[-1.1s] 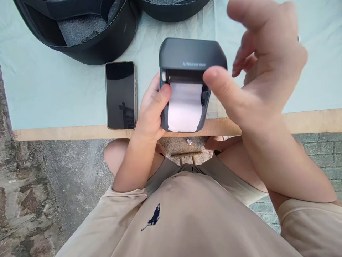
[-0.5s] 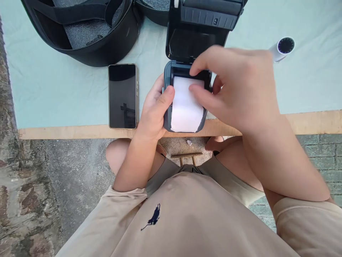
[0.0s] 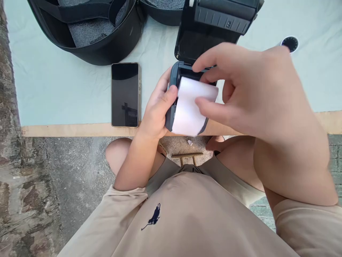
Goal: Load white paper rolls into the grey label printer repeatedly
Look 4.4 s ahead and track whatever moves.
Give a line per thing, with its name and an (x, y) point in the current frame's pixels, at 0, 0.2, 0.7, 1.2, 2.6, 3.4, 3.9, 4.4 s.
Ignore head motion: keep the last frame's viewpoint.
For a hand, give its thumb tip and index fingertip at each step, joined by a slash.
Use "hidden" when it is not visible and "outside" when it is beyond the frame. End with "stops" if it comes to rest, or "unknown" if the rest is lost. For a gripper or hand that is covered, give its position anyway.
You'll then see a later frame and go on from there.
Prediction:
grey label printer: (191, 89) (183, 89) (184, 89) (185, 88) (186, 89) (185, 90) (185, 91) (183, 86)
thick white paper roll: (197, 96) (255, 34) (233, 75) (224, 80) stops
thin white paper roll with black core: (289, 45) (289, 45) (289, 45) (289, 45) (262, 60) (195, 83) (186, 83) (182, 92)
left hand: (173, 82)/(186, 64) (161, 76)/(179, 63) (163, 76)/(178, 59) (164, 78)/(175, 63) (168, 77)/(177, 65) (167, 76)/(177, 64) (170, 77)/(178, 62) (167, 83)/(173, 63)
right hand: (204, 98)/(195, 73) (247, 65)/(235, 49) (215, 90)/(223, 76) (259, 71)/(285, 13) (212, 87)/(231, 47) (195, 82)/(197, 83) (195, 82)/(190, 85) (185, 104)/(184, 108)

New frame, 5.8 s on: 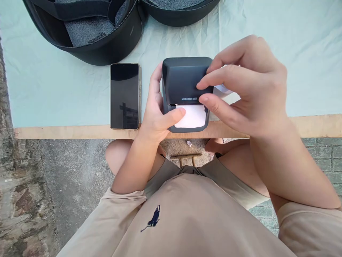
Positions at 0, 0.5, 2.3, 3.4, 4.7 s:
thick white paper roll: (222, 89) (222, 89) (222, 89) (222, 89) (241, 83)
thin white paper roll with black core: (191, 116) (187, 127) (193, 100) (303, 41) (280, 58)
left hand: (186, 108)/(174, 69) (183, 92)/(187, 84) (176, 85)/(190, 71) (171, 81)/(187, 68) (170, 81)/(185, 70)
right hand: (203, 99)/(201, 89) (198, 108)/(192, 96) (208, 90)/(208, 86) (266, 65)/(288, 31) (245, 80)/(236, 66)

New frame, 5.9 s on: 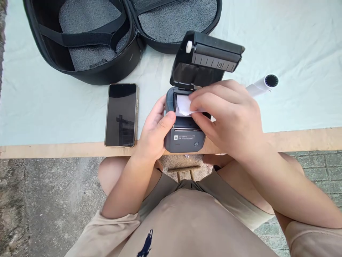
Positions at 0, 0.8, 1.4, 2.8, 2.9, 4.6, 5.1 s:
thick white paper roll: (188, 105) (184, 115) (185, 118) (190, 137) (191, 138) (192, 142) (188, 140)
left hand: (173, 110)/(181, 94) (184, 128)/(178, 97) (185, 131)/(176, 95) (194, 146)/(148, 79) (196, 137)/(151, 76) (159, 101)/(183, 99) (159, 101)/(184, 101)
right hand: (195, 108)/(196, 112) (197, 122)/(204, 96) (194, 130)/(201, 86) (205, 124)/(196, 104) (204, 121)/(198, 93) unknown

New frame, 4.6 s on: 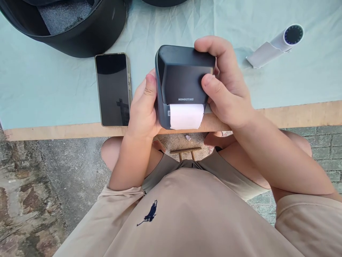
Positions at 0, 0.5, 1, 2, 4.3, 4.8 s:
thick white paper roll: (186, 116) (183, 115) (184, 88) (249, 27) (229, 61) (229, 61)
thin white paper roll with black core: (283, 41) (283, 41) hidden hidden hidden (310, 9)
left hand: (147, 67)/(176, 66) (147, 67)/(176, 67) (162, 73)/(181, 65) (156, 69)/(179, 72) (150, 68)/(176, 71) (155, 68)/(179, 70)

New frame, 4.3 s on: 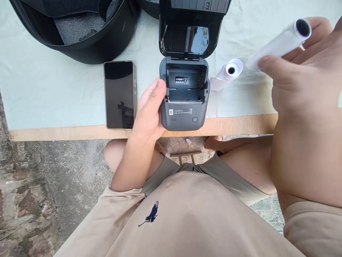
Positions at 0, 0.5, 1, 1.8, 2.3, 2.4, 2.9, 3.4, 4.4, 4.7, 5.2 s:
grey label printer: (184, 89) (185, 90) (183, 92) (184, 93) (178, 86) (178, 86) (176, 85) (175, 84) (174, 79) stops
thin white paper roll with black core: hidden (301, 28) (196, 73) (183, 88) (179, 90) (178, 91) (177, 94) (177, 95) (175, 86) stops
left hand: (157, 76)/(181, 79) (162, 76)/(184, 78) (166, 79)/(183, 73) (167, 78)/(183, 73) (173, 101)/(162, 63) (174, 102)/(161, 63) (174, 110)/(157, 62) (172, 121)/(152, 59) (166, 98)/(168, 78) (158, 97)/(163, 89) (170, 100)/(170, 75)

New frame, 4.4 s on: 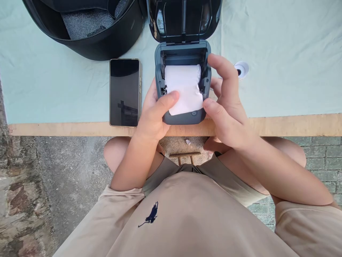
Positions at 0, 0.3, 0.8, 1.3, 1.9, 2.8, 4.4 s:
grey label printer: (183, 77) (183, 77) (184, 78) (196, 80) (187, 87) (190, 88) (193, 84)
thin white paper roll with black core: (183, 84) (183, 84) (184, 87) (194, 97) (184, 121) (188, 117) (193, 94)
left hand: (173, 96)/(175, 77) (165, 95)/(169, 88) (177, 98)/(177, 74) (189, 117)/(183, 81) (167, 96)/(181, 85) (158, 75)/(190, 67) (173, 82)/(191, 81)
right hand: (206, 102)/(204, 59) (207, 102)/(203, 58) (205, 103)/(206, 60) (246, 59)/outside (207, 105)/(199, 83) (213, 99)/(202, 69) (260, 53)/(261, 28)

